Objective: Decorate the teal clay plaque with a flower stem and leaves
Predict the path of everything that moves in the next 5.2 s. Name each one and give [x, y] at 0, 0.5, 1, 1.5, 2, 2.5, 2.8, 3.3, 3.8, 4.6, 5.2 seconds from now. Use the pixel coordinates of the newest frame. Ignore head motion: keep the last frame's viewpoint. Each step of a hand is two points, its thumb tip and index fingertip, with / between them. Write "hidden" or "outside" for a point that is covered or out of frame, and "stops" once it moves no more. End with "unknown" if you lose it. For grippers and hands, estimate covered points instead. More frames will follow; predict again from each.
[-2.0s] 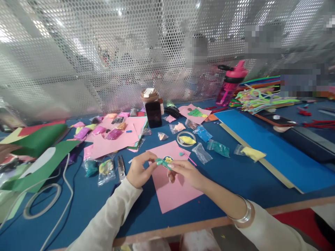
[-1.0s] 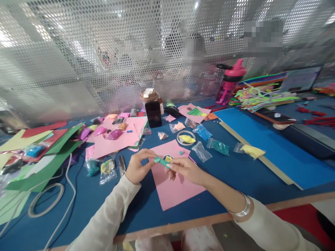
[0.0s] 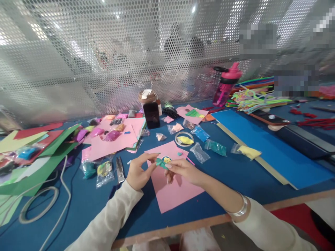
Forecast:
teal clay lump: [161, 164] [165, 166] [160, 162] [165, 167] [166, 167] [165, 165] [162, 164] [165, 172] [157, 160] [157, 160] [152, 163]
small bag of yellow clay: [185, 140] [185, 140] [185, 140] [185, 140] [185, 140] [185, 140] [185, 140] [185, 140] [185, 140] [178, 145] [167, 163]
left hand: [158, 162]/[159, 155] [163, 166]/[165, 161] [152, 157]/[154, 157] [162, 166]/[166, 165] [165, 168]/[167, 161] [162, 166]/[164, 157] [157, 161]/[161, 160] [167, 174]/[170, 166] [158, 158]/[162, 157] [159, 159]/[162, 159] [161, 163]/[158, 160]
right hand: [166, 165]/[166, 176] [166, 168]/[159, 174] [165, 170]/[163, 177] [164, 171]/[162, 179] [165, 174]/[160, 174] [167, 177]/[158, 168] [164, 174]/[160, 181] [165, 171]/[157, 176] [169, 177]/[159, 164] [177, 148]/[174, 144] [170, 162]/[164, 163]

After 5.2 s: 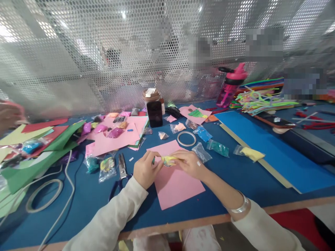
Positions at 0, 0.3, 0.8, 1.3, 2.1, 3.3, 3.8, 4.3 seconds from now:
teal clay lump: [154, 160] [159, 164] [159, 160] [154, 155] [169, 165] [171, 170] [167, 164] [169, 165]
small bag of yellow clay: [169, 160] [170, 163] [173, 156] [186, 137] stops
left hand: [162, 160]/[160, 157] [164, 164]/[165, 163] [161, 158]/[162, 162] [154, 152]/[162, 149] [168, 168]/[172, 154] [170, 170]/[171, 169] [163, 161]/[164, 165] [168, 165]/[172, 161]
right hand: [172, 159]/[166, 160] [171, 162]/[168, 164] [177, 149]/[177, 155] [185, 146]/[187, 136] [171, 159]/[167, 170] [170, 168]/[173, 178] [168, 170]/[170, 179] [168, 170]/[162, 172]

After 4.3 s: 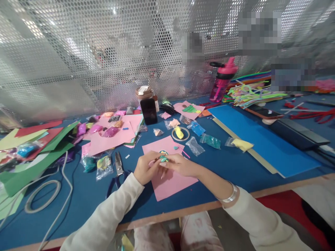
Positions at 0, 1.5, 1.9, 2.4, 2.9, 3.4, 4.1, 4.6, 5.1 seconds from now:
left hand: [162, 159]/[166, 156] [163, 159]/[166, 156] [152, 151]/[153, 147] [152, 149]/[154, 150] [161, 158]/[164, 158] [164, 161]/[166, 154] [160, 158]/[162, 158] [161, 159]/[166, 159] [160, 157]/[160, 166]
right hand: [161, 164]/[156, 166] [160, 166]/[155, 167] [162, 171]/[156, 168] [161, 166]/[158, 172] [159, 166]/[156, 170] [161, 162]/[156, 164] [158, 167]/[161, 168] [162, 164]/[168, 172] [163, 173]/[168, 172]

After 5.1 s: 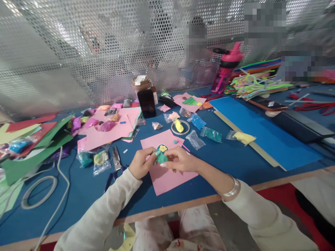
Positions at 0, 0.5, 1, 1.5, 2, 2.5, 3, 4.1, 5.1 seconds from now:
teal clay lump: [161, 158] [161, 154] [155, 152] [161, 154] [163, 156] [159, 152] [156, 150] [135, 140] [144, 156]
small bag of pale pink clay: [157, 125] [157, 125] [157, 125] [157, 125] [157, 125] [157, 125] [157, 125] [154, 123] [157, 151]
left hand: [159, 152]/[159, 161] [159, 155]/[163, 147] [149, 148]/[151, 143] [158, 153]/[162, 153] [162, 155]/[165, 152] [156, 150]/[156, 140] [151, 147]/[153, 142] [135, 141]/[141, 135] [155, 156]/[156, 160]
right hand: [162, 169]/[167, 167] [160, 166]/[158, 162] [160, 165]/[163, 170] [159, 161]/[162, 168] [158, 166]/[157, 165] [159, 169]/[154, 159] [160, 158]/[158, 164] [151, 122]/[152, 119] [162, 146]/[160, 143]

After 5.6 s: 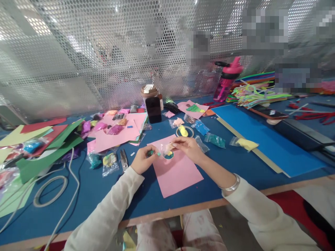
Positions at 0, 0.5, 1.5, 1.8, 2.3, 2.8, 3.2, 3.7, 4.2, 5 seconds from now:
teal clay lump: [150, 153] [149, 153] [157, 150] [160, 152] [159, 153] [154, 153] [155, 153] [157, 152] [155, 150] [152, 146]
small bag of pale pink clay: [165, 149] [164, 149] [165, 147] [167, 148] [169, 155] [165, 148] [167, 150] [167, 155] [165, 159] [162, 159]
left hand: [159, 153]/[160, 154] [154, 149]/[156, 151] [158, 151]/[161, 147] [162, 151]/[165, 151] [160, 151]/[161, 154] [159, 150]/[161, 153] [160, 152]/[160, 154] [159, 151]/[160, 153] [164, 153]/[159, 162] [162, 156]/[161, 144]
right hand: [172, 144]/[171, 144] [168, 150]/[168, 148] [166, 153]/[167, 149] [170, 147]/[168, 148] [169, 154]/[169, 159] [168, 148]/[166, 146] [170, 148]/[171, 150] [169, 151]/[171, 156] [168, 155]/[166, 161] [168, 151]/[162, 159]

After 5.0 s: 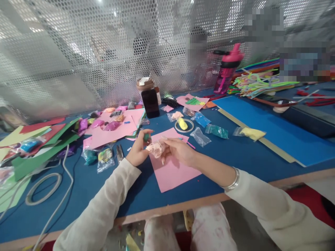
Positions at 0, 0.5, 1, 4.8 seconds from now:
teal clay lump: [147, 137] [149, 135] [150, 138] [106, 224]
small bag of pale pink clay: [157, 149] [160, 140] [163, 140] [144, 141]
left hand: [157, 147]/[156, 135] [151, 135]/[154, 127] [153, 140]/[154, 132] [103, 228]/[99, 214]
right hand: [162, 140]/[156, 150] [163, 138]/[159, 137] [166, 135]/[162, 134] unknown

